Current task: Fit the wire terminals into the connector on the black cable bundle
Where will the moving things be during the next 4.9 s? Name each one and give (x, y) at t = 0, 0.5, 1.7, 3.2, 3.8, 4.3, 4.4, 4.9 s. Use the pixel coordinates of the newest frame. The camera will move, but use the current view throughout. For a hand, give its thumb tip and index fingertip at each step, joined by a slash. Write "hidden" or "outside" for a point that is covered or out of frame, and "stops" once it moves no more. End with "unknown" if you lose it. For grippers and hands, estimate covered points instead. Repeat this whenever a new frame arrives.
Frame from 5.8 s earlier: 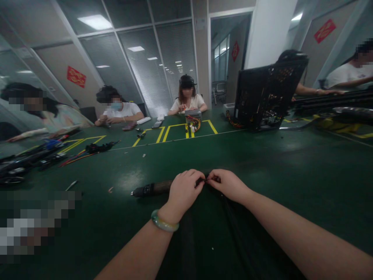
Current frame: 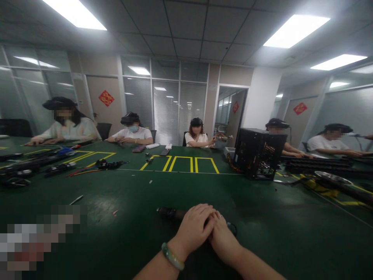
black cylindrical cable assembly with metal tip: (188, 217) (186, 215) (178, 214) stops
left hand: (214, 221)/(217, 212) (211, 216)/(210, 203) (201, 216)/(205, 210) (204, 221)/(208, 218) (207, 222)/(209, 219) stops
right hand: (211, 229)/(202, 214) (219, 223)/(223, 225) (219, 211)/(218, 216) (216, 221)/(216, 224) (217, 226)/(216, 227) stops

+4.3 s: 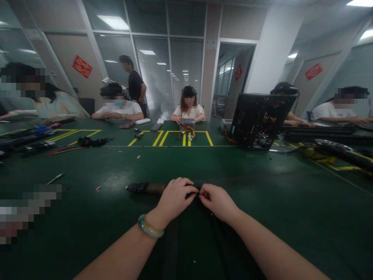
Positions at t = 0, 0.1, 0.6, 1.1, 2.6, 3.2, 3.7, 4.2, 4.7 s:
black cylindrical cable assembly with metal tip: (164, 190) (164, 189) (164, 189) (164, 189) (163, 193) (163, 191) (160, 197) stops

